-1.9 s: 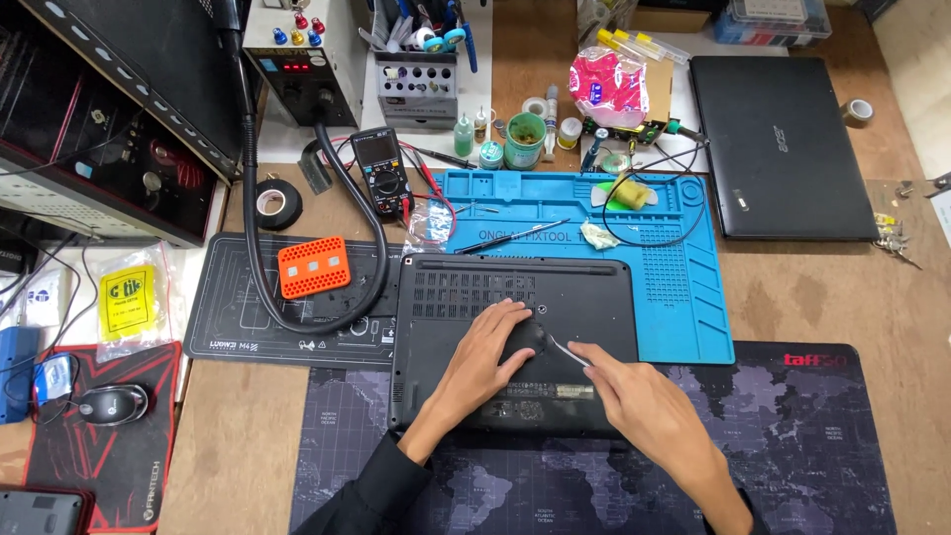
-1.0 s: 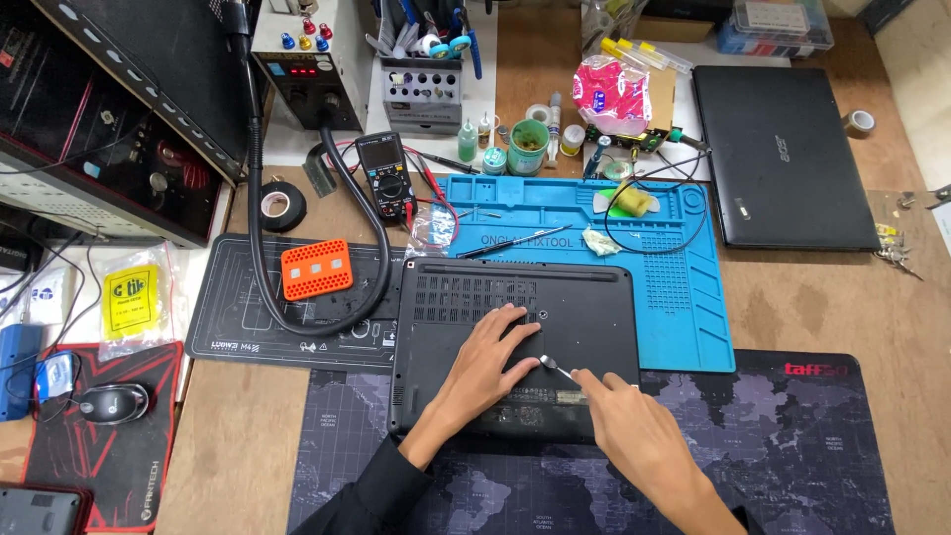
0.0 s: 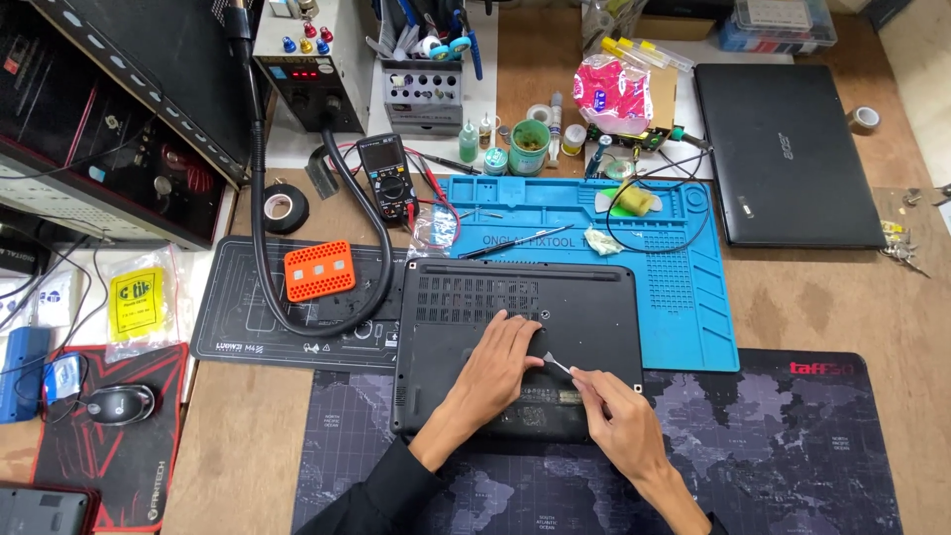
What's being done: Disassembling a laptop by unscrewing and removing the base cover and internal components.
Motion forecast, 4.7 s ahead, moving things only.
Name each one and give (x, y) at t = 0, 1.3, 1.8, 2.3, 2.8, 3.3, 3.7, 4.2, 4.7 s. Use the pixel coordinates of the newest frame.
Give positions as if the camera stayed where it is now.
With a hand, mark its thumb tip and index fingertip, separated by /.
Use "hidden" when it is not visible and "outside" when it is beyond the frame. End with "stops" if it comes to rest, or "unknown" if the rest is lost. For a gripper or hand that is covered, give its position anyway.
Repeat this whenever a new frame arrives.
black L-shaped laptop access cover: (443, 370) (442, 371) (453, 356) (451, 356) (451, 353) (444, 346) (420, 305) (444, 321) (466, 314)
silver metal pry tool: (569, 372) (679, 335) stops
left hand: (541, 354)/(540, 325) (537, 361)/(534, 334) (498, 356)/(479, 325) (501, 356)/(478, 325) (484, 353)/(456, 310) (412, 329)/(415, 313) (371, 300)/(378, 288) (393, 324)/(396, 313) (433, 336)/(429, 297)
right hand: (579, 389)/(570, 372) (539, 335)/(533, 327) (530, 334)/(532, 334) (495, 337)/(499, 327) (504, 325)/(500, 331) (504, 316)/(500, 318) (499, 308)/(493, 298) (527, 355)/(506, 350) (496, 366)/(494, 324)

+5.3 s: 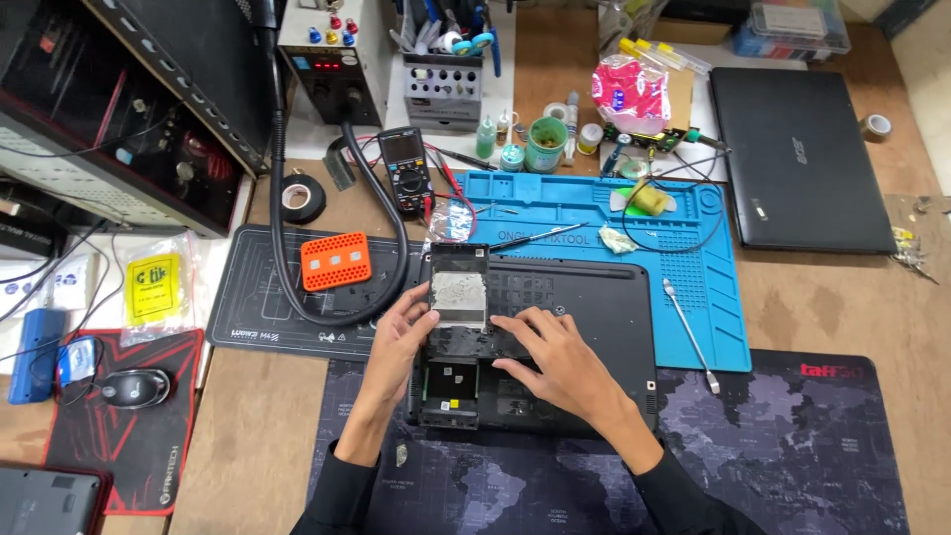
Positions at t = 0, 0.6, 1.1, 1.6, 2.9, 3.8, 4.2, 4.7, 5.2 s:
black L-shaped laptop access cover: (464, 308) (488, 308) (642, 309) (758, 313) (789, 318) stops
left hand: (439, 313)/(435, 277) (466, 314)/(461, 282) (614, 318)/(608, 291) (741, 317)/(721, 297) (617, 283)/(630, 274) (422, 281)/(436, 260) (421, 285)/(434, 265) (419, 284)/(430, 262) (415, 283)/(419, 264)
right hand: (500, 361)/(497, 327) (497, 353)/(512, 299) (628, 314)/(662, 271) (741, 309)/(773, 285) (645, 301)/(646, 283) (589, 316)/(602, 283) (588, 316)/(603, 287) (593, 311)/(606, 281) (574, 276)/(578, 257)

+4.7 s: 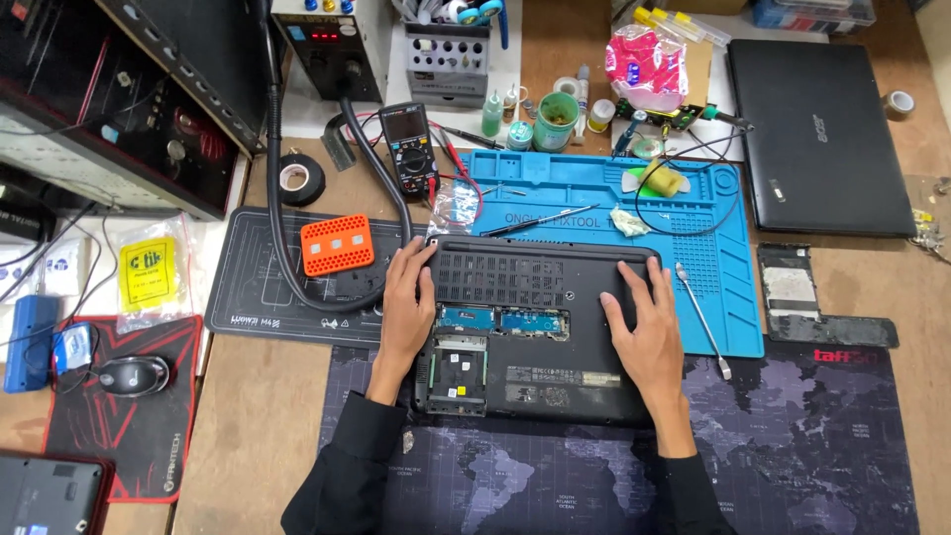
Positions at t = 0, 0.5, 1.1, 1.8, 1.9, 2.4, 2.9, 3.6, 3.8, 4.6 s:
silver metal pry tool: (703, 320) (703, 320) (703, 320) (703, 320) (703, 320) (703, 320) (703, 320) (703, 320) (703, 320) (693, 287)
dark blue precision screwdriver: (535, 223) (535, 223) (517, 224) (498, 175) (496, 163) (439, 193) (430, 197) (426, 189) (418, 182) (714, 288)
left hand: (425, 270)/(437, 247) (421, 268)/(425, 249) (418, 267)/(425, 249) (428, 250)/(425, 220) (438, 247)/(424, 213) (445, 249)/(427, 219) (444, 250)/(435, 228) (438, 213)/(452, 200) (432, 216)/(446, 193) (433, 290)/(434, 263)
right hand: (606, 297)/(619, 266) (585, 261)/(590, 240) (516, 226)/(509, 223) (494, 183)/(482, 159) (485, 178)/(506, 128) (436, 204)/(445, 167) (427, 207)/(435, 179) (418, 191)/(430, 177) (409, 194)/(415, 177) (688, 297)/(704, 287)

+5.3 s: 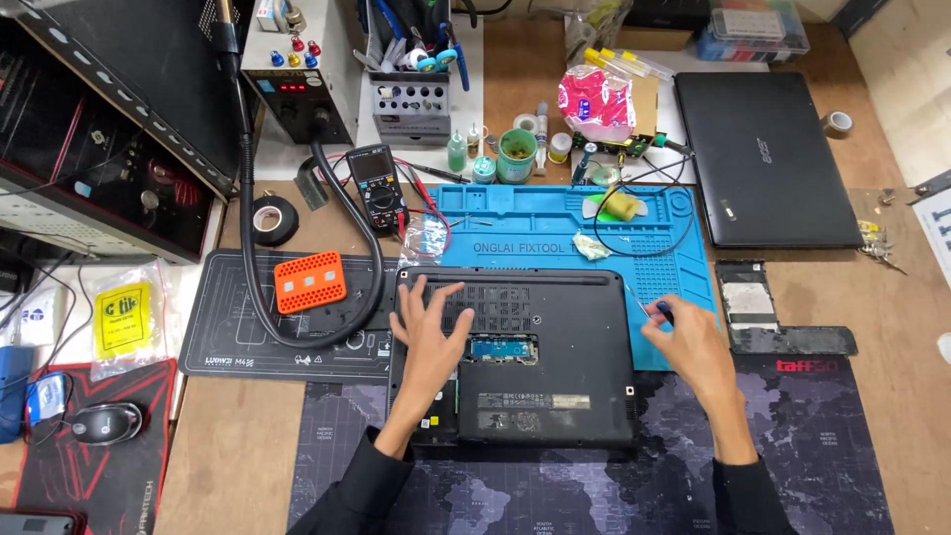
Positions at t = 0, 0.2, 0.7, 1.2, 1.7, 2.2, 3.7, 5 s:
black laptop with vented underside: (513, 358) (513, 358) (513, 358) (513, 358) (513, 358) (513, 358) (516, 355) (515, 407)
silver metal pry tool: (645, 309) (605, 305) (502, 308) (448, 235) (413, 64) (412, 42) hidden hidden
dark blue precision screwdriver: (664, 311) (626, 303) (553, 312) (549, 234) (498, 96) (468, 77) (631, 333) (689, 384)
left hand: (469, 310)/(462, 286) (500, 307)/(502, 283) (482, 282)/(487, 270) (408, 252)/(413, 250) (422, 264)/(434, 259) (414, 263)/(431, 260) (418, 299)/(395, 273) (379, 329)/(377, 312)
right hand: (651, 326)/(647, 316) (608, 319)/(604, 311) (525, 322)/(519, 324) (506, 225)/(500, 222) (468, 68)/(467, 72) (457, 64)/(445, 62) (605, 329)/(628, 328) (633, 368)/(646, 383)

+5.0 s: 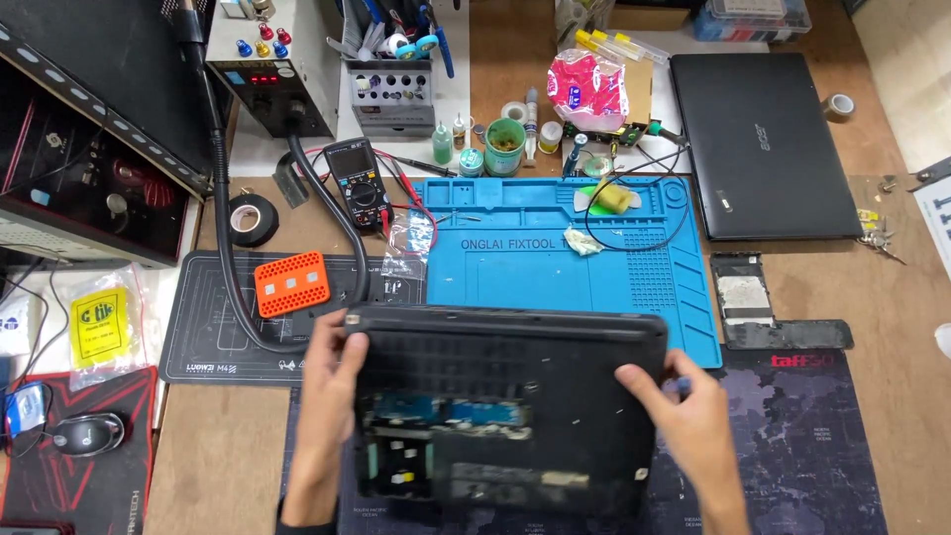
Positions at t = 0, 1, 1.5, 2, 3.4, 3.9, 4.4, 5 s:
black laptop with vented underside: (502, 413) (449, 406) (462, 401) stops
dark blue precision screwdriver: (681, 388) (578, 320) (569, 309) (605, 231) (576, 237) (558, 240) (561, 227) (555, 236)
left hand: (361, 336)/(359, 317) (312, 371)/(310, 354) (341, 366)/(317, 359) (447, 299)/(456, 282) (559, 256)/(576, 249) (550, 256)/(565, 260) (565, 247)/(543, 246) (561, 255)/(566, 256)
right hand: (623, 371)/(637, 386) (532, 323)/(574, 334) (534, 307)/(567, 327) (587, 233)/(588, 206) (565, 239)/(594, 224) (541, 237)/(561, 231) (548, 225)/(571, 217) (559, 233)/(568, 223)

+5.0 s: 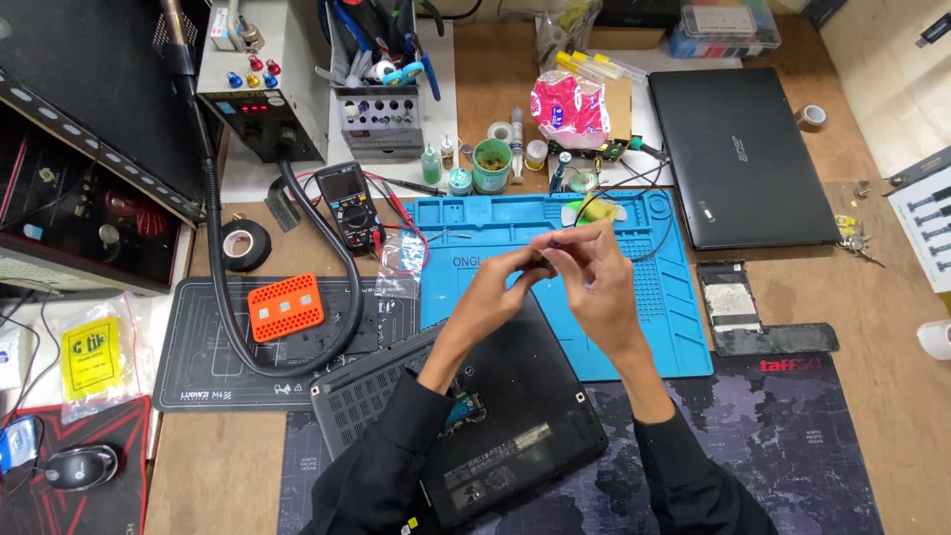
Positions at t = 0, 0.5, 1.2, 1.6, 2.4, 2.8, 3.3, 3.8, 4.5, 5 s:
dark blue precision screwdriver: (544, 254) (545, 253) (539, 252) (541, 255) (547, 247) (550, 254) (574, 258) (565, 261) (546, 262) (544, 266)
left hand: (551, 272)/(556, 272) (551, 271)/(556, 272) (553, 268)/(550, 265) (550, 273)/(557, 271) (559, 274)/(556, 262) (553, 272)/(555, 267) (521, 302)/(519, 275) (524, 306)/(526, 283) stops
right hand: (548, 251)/(556, 242) (548, 252)/(558, 246) (537, 258)/(543, 250) (544, 249)/(551, 242) (545, 250)/(557, 239) (554, 252)/(561, 237) (577, 258)/(609, 227) (570, 261)/(594, 235) (545, 260)/(554, 246) (550, 261)/(558, 248)

